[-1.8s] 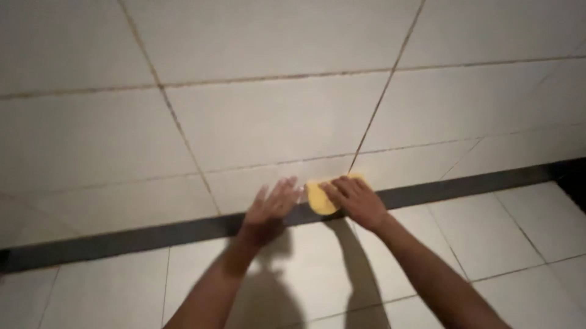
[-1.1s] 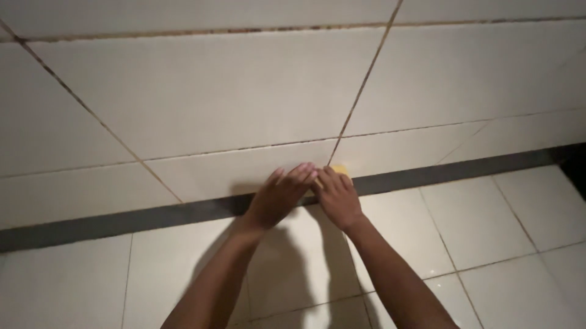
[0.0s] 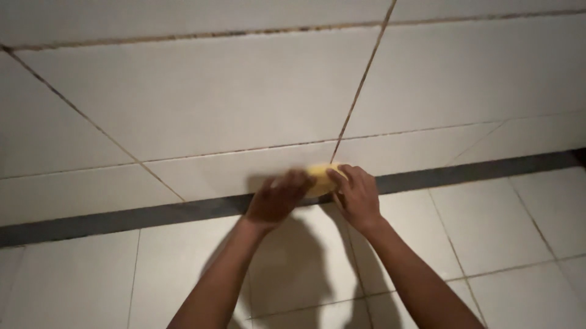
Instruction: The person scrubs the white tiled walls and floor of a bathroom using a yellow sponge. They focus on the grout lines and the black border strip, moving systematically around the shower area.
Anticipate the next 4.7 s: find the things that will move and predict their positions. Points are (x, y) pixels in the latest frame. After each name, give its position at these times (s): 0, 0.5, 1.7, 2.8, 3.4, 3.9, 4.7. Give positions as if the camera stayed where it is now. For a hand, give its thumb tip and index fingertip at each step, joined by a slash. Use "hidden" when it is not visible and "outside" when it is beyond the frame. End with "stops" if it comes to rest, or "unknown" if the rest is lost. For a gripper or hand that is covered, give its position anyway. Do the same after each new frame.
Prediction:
yellow sponge: (320, 179) (335, 175) hidden hidden outside (532, 94) (412, 156)
right hand: (333, 193)/(331, 170) (350, 191)/(352, 172) unknown

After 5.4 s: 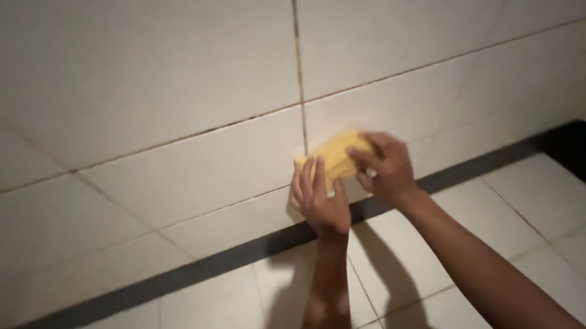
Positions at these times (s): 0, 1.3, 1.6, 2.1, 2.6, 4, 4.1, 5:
yellow sponge: (337, 159) (290, 198) (292, 214) (304, 187) (310, 190) outside (389, 53) outside
left hand: (337, 179)/(321, 157) (277, 209)/(279, 196) (278, 219)/(278, 212) (290, 204)/(287, 183) (293, 206)/(294, 189) (364, 59)/outside (348, 96)/(358, 48) (343, 43)/outside
right hand: (359, 167)/(349, 150) (307, 206)/(297, 196) (309, 219)/(296, 207) (325, 191)/(313, 177) (327, 199)/(315, 187) (432, 29)/outside (409, 77)/(403, 26) (431, 30)/outside

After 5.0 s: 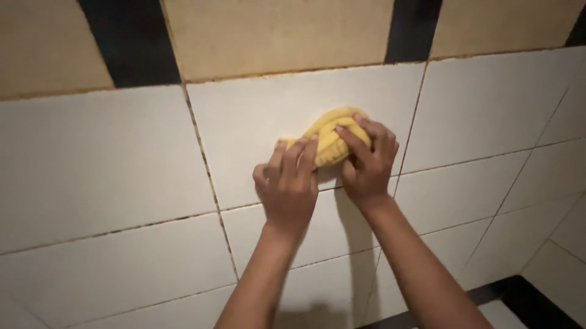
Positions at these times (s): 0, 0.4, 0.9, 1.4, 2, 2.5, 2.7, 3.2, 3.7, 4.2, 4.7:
yellow sponge: (330, 140) (340, 174) (306, 235) (306, 303) (307, 256) (305, 292) (298, 293) (310, 302) (301, 290) (295, 298) (294, 308)
left hand: (304, 157)/(312, 137) (309, 192)/(323, 170) (284, 251)/(292, 233) (290, 317)/(294, 289) (263, 299)/(258, 269) (261, 299)/(256, 277) (259, 300)/(255, 278) (259, 301)/(255, 279) (289, 306)/(296, 287) (288, 308)/(291, 290) (281, 321)/(284, 313)
right hand: (353, 152)/(338, 130) (365, 185)/(350, 167) (322, 249)/(316, 232) (323, 315)/(312, 293) (325, 269)/(317, 254) (321, 299)/(306, 285) (316, 298)/(301, 282) (324, 299)/(314, 288) (317, 299)/(303, 280) (306, 308)/(310, 296) (304, 313)/(293, 306)

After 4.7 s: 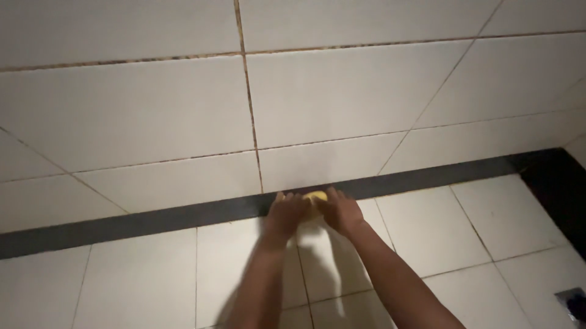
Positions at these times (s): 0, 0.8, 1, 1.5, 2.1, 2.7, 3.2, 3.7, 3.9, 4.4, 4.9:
yellow sponge: (313, 202) (325, 171) (320, 172) (322, 195) (345, 185) (405, 203) (426, 205) (392, 187) (373, 184) outside outside
left hand: (299, 211)/(302, 205) (313, 178)/(322, 165) (307, 183)/(319, 167) (310, 202)/(315, 188) (345, 191)/(346, 186) (394, 223)/(411, 200) (410, 220)/(430, 202) (373, 209)/(381, 198) (365, 198)/(366, 189) outside outside
right hand: (324, 208)/(313, 200) (343, 180)/(331, 159) (341, 180)/(326, 160) (332, 207)/(325, 193) (364, 196)/(353, 174) (417, 216)/(419, 199) (423, 229)/(441, 208) (397, 200)/(402, 178) (381, 190)/(385, 176) outside outside

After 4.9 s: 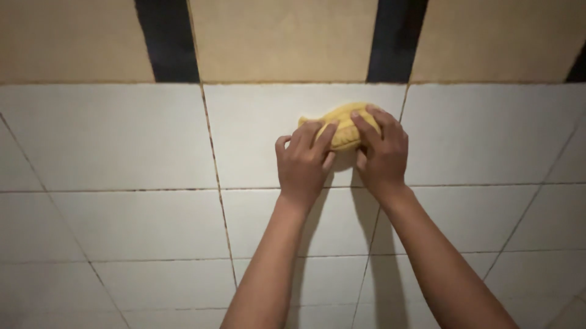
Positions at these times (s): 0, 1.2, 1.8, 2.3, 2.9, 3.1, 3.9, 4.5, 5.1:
yellow sponge: (343, 128) (275, 274) (285, 278) (295, 324) (327, 269) (336, 211) (292, 210) (312, 166) (299, 272)
left hand: (331, 150)/(334, 122) (260, 295)/(264, 274) outside/(236, 313) (255, 328)/(259, 303) (298, 311)/(300, 282) (301, 316)/(300, 288) (270, 315)/(267, 284) (276, 302)/(268, 266) (263, 323)/(258, 280)
right hand: (364, 146)/(355, 115) (287, 280)/(281, 266) (301, 294)/(293, 276) outside/(297, 312) (347, 264)/(329, 256) (355, 213)/(345, 195) (305, 223)/(304, 191) (320, 187)/(309, 160) (303, 284)/(292, 272)

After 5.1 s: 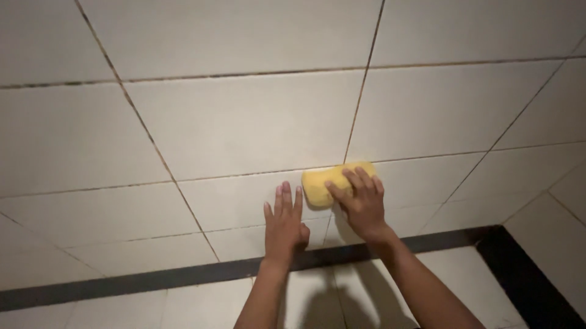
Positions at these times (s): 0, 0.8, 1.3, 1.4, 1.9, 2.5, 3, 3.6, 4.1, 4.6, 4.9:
yellow sponge: (337, 184) (349, 245) (369, 227) (374, 227) (419, 146) (434, 81) (403, 190) (378, 252) (393, 238) (386, 246) (383, 235)
left hand: (299, 225)/(296, 188) (288, 224)/(296, 186) (302, 218)/(290, 193) (308, 219)/(294, 196) (342, 157)/(343, 134) (349, 134)/(352, 107) (366, 202)/(370, 178) (349, 264)/(365, 249) (328, 284)/(345, 264) (326, 271)/(340, 254) (325, 267)/(338, 251)
right hand: (339, 195)/(330, 182) (344, 249)/(344, 240) (368, 233)/(367, 229) (372, 230)/(370, 225) (425, 154)/(426, 134) (440, 113)/(440, 76) (405, 199)/(398, 189) (373, 260)/(371, 244) (391, 253)/(388, 235) (390, 254)/(378, 241) (387, 245)/(380, 229)

